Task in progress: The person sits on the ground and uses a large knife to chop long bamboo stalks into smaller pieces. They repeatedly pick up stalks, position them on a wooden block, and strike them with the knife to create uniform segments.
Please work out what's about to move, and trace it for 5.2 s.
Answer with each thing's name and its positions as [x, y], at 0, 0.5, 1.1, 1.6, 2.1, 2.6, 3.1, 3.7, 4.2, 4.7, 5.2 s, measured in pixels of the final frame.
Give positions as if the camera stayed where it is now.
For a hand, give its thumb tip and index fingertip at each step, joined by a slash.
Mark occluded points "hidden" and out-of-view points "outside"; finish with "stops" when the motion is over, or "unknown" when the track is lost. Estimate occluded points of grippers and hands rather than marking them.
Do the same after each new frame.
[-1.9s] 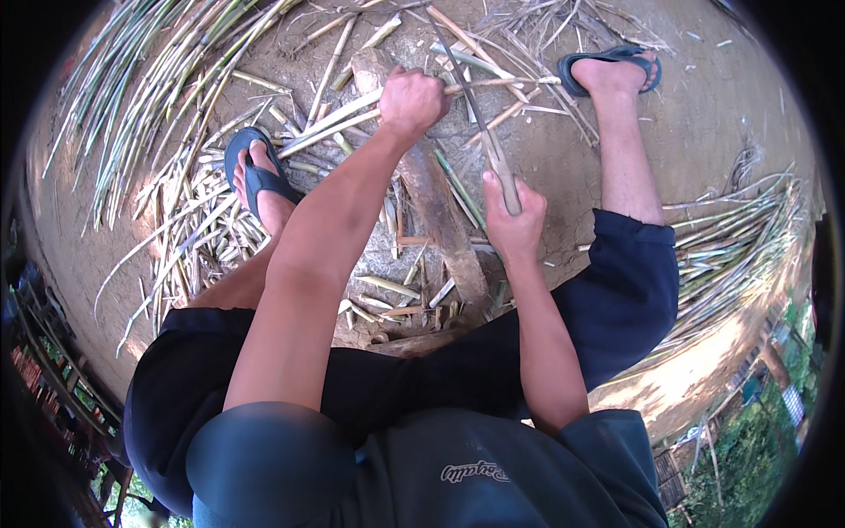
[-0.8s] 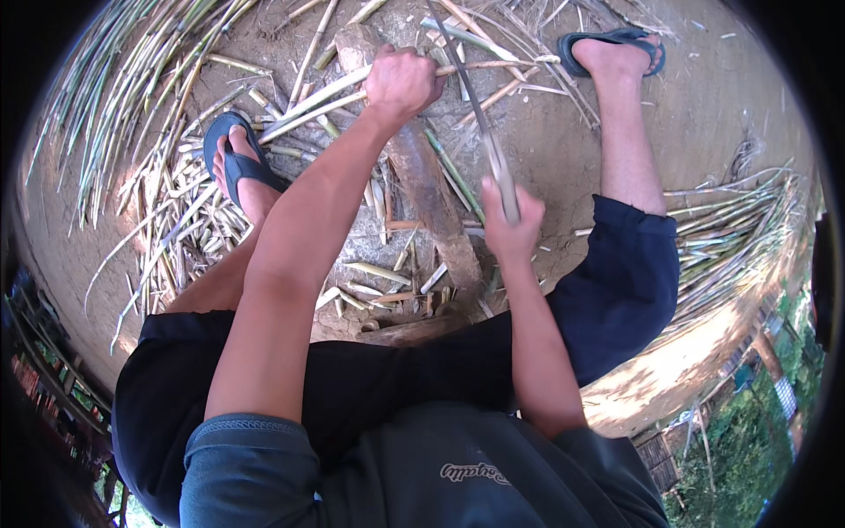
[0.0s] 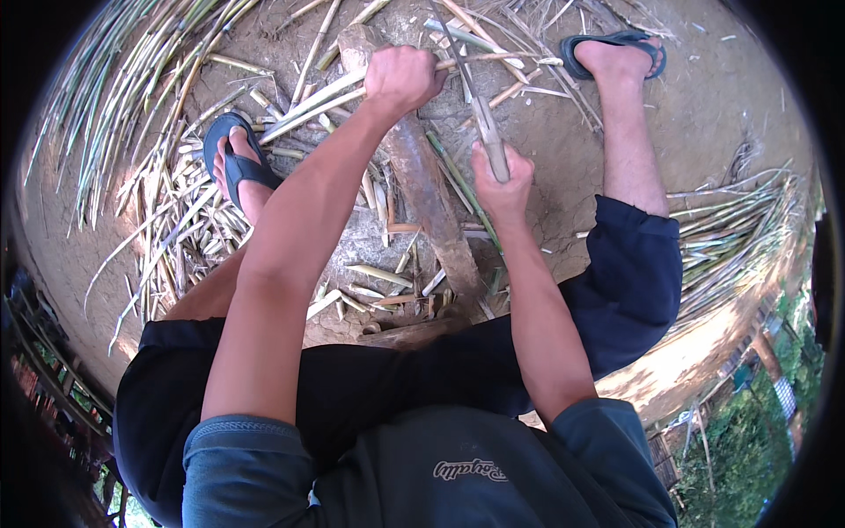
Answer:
hand saw with wooden handle: [475, 103] [486, 175] [490, 159] [513, 186] [504, 197] stops
pair of pale bamboo stalks: [310, 108] [305, 116] [310, 109] [279, 116] [269, 118] [203, 118] [190, 191] [154, 203] [122, 262] [174, 291] hidden
left hand: [441, 78]/[422, 81] [442, 77]/[421, 79] [446, 73]/[423, 72] [447, 62]/[424, 56] [443, 66]/[424, 63] [431, 3]/outside [329, 93]/[309, 83] [252, 66]/[246, 51] [100, 291]/[111, 194] [117, 288]/[163, 300] unknown
right hand: [479, 160]/[484, 174] [485, 210]/[488, 219] [489, 221]/[495, 238] [470, 251]/[482, 262] [473, 49]/[464, 19] [466, 64]/[493, 35] [469, 105]/[483, 76] [297, 49]/[292, 25] outside [595, 163]/[618, 170] [550, 381]/[558, 344]

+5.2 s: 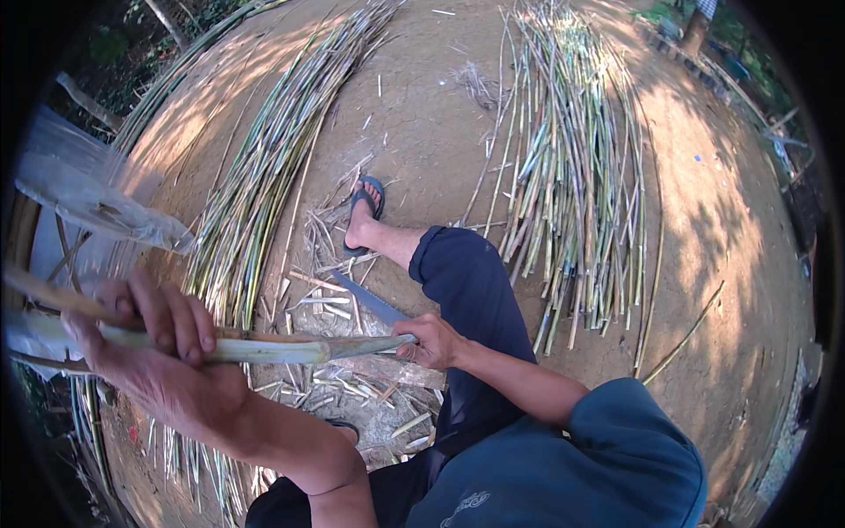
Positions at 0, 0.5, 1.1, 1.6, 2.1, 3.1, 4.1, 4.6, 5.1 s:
hand saw with wooden handle: [376, 305] [376, 305] [376, 305] [376, 305] [376, 305] [376, 305] [376, 300] [373, 306] [376, 276]
pair of pale bamboo stalks: [224, 346] [612, 126] hidden hidden hidden hidden hidden hidden hidden
thin tan bamboo stalk: [301, 191] [301, 191] [304, 242] [301, 240] [249, 305] [289, 299] [660, 249] [660, 249] hidden
bamboo stalk with dark end: hidden hidden hidden hidden hidden hidden hidden [207, 309] [88, 364]
left hand: [73, 306]/[128, 311] [554, 145]/[546, 142] [271, 350]/[271, 353] [274, 352]/[270, 356] [214, 424]/[216, 439] [191, 414]/[183, 400] [274, 331]/[265, 328] [216, 295]/[210, 295] [147, 236]/[145, 223]
right hand: [393, 355]/[400, 341] [579, 238]/[576, 258] [602, 252]/[611, 264] [589, 258]/[606, 248] [462, 222]/[470, 211] [262, 380]/[265, 389] [401, 339]/[402, 332] [402, 345]/[405, 338] [394, 327]/[405, 325]

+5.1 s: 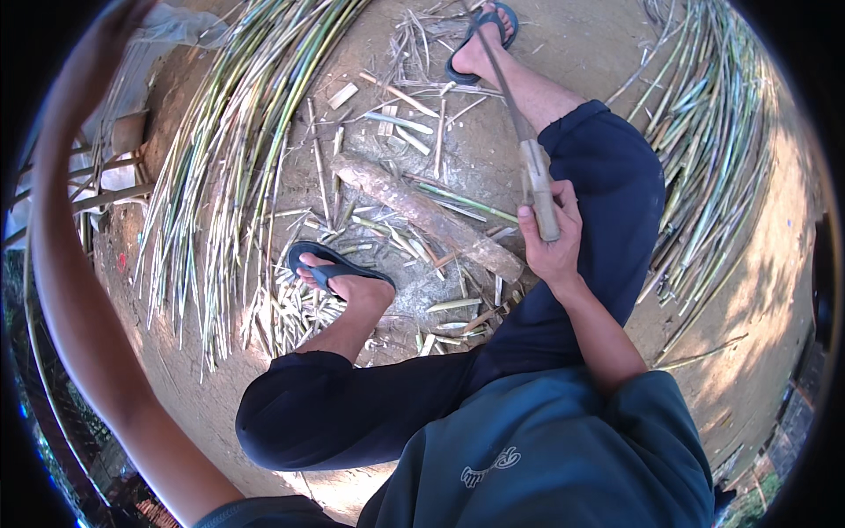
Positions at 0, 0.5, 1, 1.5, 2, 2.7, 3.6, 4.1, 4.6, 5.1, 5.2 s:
hand saw with wooden handle: [522, 132] [475, 197] [456, 216] [450, 219] [443, 210] [456, 220] [452, 205] [421, 173] [425, 179] [431, 187] [438, 188]
bamboo stalk with dark end: [29, 264] [322, 202] [339, 227] [351, 206] [346, 220] stops
left hand: [140, 15]/[145, 0] [331, 202]/[322, 204] [346, 226]/[338, 223] [383, 172]/[371, 166] [390, 166]/[380, 167] [393, 161]/[385, 163] [395, 159]/[387, 165] [392, 158]/[385, 165] [399, 161]/[391, 167] [401, 164]/[394, 168] [403, 159]/[393, 159]
right hand: [520, 211]/[531, 212] [494, 244]/[505, 236] [476, 253]/[483, 242] [477, 261]/[488, 247] [473, 252]/[489, 248] [494, 263]/[509, 269] [485, 250]/[494, 252] [454, 207]/[462, 211] [459, 216]/[466, 218] stops

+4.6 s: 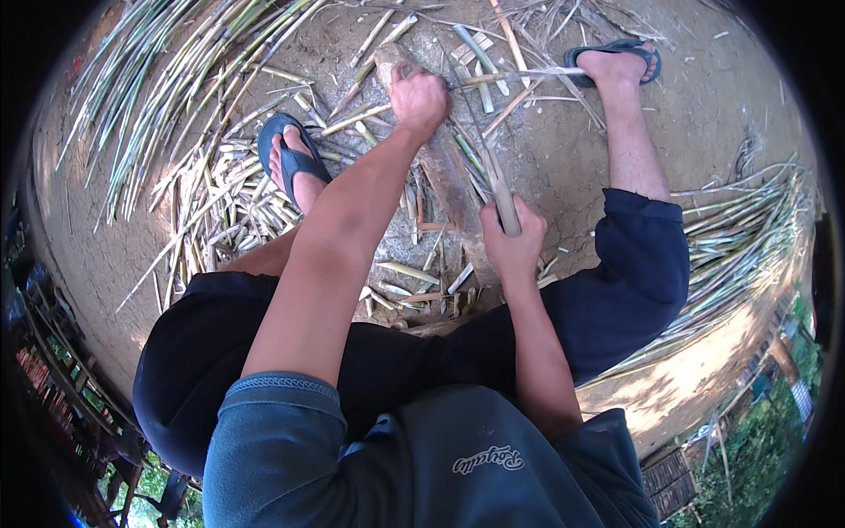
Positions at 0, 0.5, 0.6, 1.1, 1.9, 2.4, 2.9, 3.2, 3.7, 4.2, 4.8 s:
hand saw with wooden handle: [482, 145] [485, 160] [490, 166] [500, 147] [498, 170] [496, 175] [490, 159] [490, 137] [485, 137] [494, 173] [518, 153]
bamboo stalk with dark end: [346, 123] [346, 123] [346, 125] [340, 128] [343, 110] [338, 113] [338, 111] [338, 107] [339, 109] [338, 105] [182, 28]
left hand: [447, 94]/[432, 93] [447, 98]/[434, 97] [455, 97]/[444, 89] [459, 102]/[443, 101] [462, 95]/[442, 89] [461, 94]/[443, 92] [460, 92]/[443, 86] [459, 92]/[444, 88] [456, 92]/[442, 86] [442, 90]/[433, 87] outside
right hand: [491, 209]/[496, 214] [494, 212]/[500, 215] [495, 213]/[499, 213] [501, 194]/[505, 196] [504, 229]/[506, 235] [500, 236]/[504, 243] [496, 220]/[497, 224] [492, 194]/[497, 206] [483, 186]/[488, 191] [486, 218]/[493, 231] [469, 220]/[480, 226]

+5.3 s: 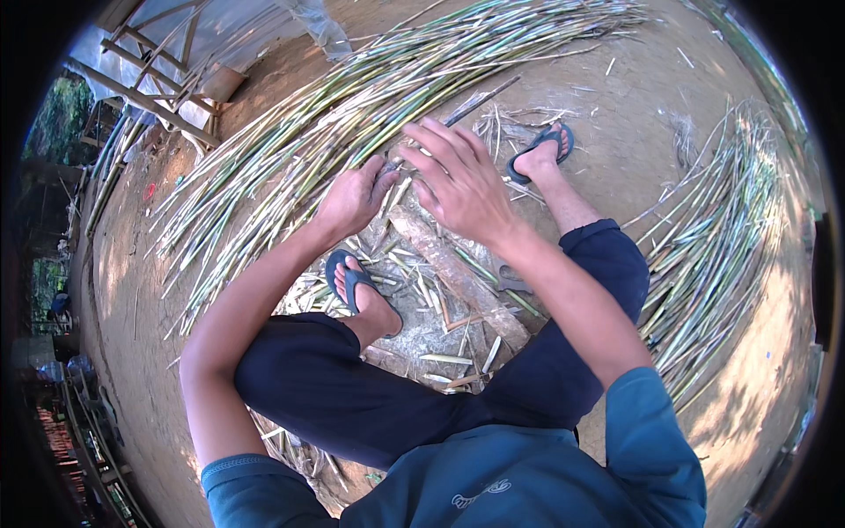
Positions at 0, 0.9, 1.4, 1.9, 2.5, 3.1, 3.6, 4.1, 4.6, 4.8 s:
bamboo stalk with dark end: [346, 201] [370, 188] [290, 217] [322, 163] [337, 200] [298, 225] [523, 23] [742, 274] hidden hidden
slender yellowish bamboo stalk: hidden hidden hidden hidden hidden hidden hidden hidden [390, 95] [407, 98]
left hand: [397, 175]/[383, 172] [416, 161]/[406, 176] [404, 231]/[394, 229] [375, 130]/[364, 156] [413, 173]/[395, 171] [395, 180]/[377, 178] [472, 316]/[502, 310] [382, 209]/[387, 199] [345, 125]/[337, 109] [359, 125]/[352, 114]
right hand: [418, 182]/[408, 148] [420, 153]/[435, 162] [420, 227]/[434, 220] [466, 266]/[466, 273] [421, 164]/[432, 161] [437, 186]/[446, 176] [522, 196]/[500, 176] [725, 310]/[724, 312] [656, 332]/[673, 332] [665, 357]/[676, 362]

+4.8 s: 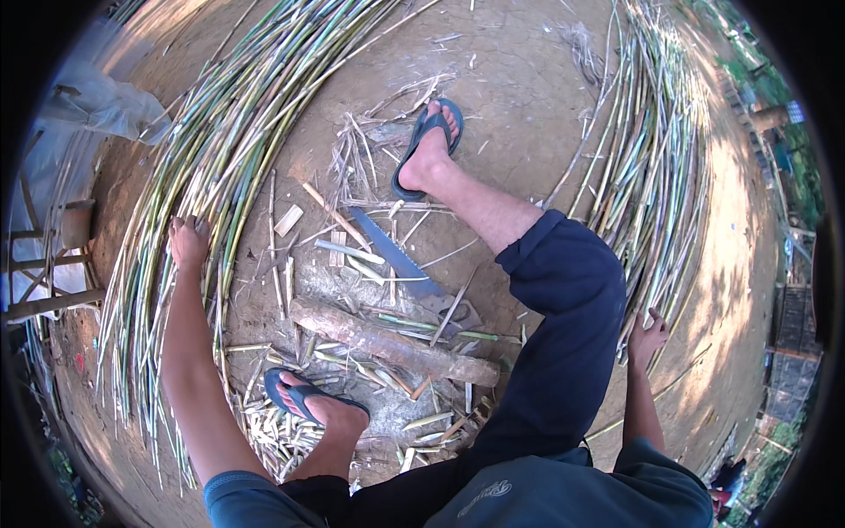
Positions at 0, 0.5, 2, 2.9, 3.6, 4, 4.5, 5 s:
hand saw with wooden handle: [412, 275] [412, 275] [390, 263] [399, 341] [409, 349] [413, 349] [388, 327] [403, 336]
slender yellowish bamboo stalk: [238, 158] [245, 219] [271, 369] [286, 391] [297, 358] stops
left hand: [203, 224]/[190, 214] [146, 402]/[147, 418] [292, 298]/[286, 291] [312, 320]/[299, 318] [319, 292]/[315, 289] [321, 293]/[321, 292] stops
right hand: [640, 314]/[652, 311] [593, 261]/[599, 250] [419, 324]/[423, 282] [432, 384]/[423, 350] [441, 390]/[428, 354] [447, 393]/[433, 356] [436, 380]/[418, 346] [442, 379]/[425, 348]

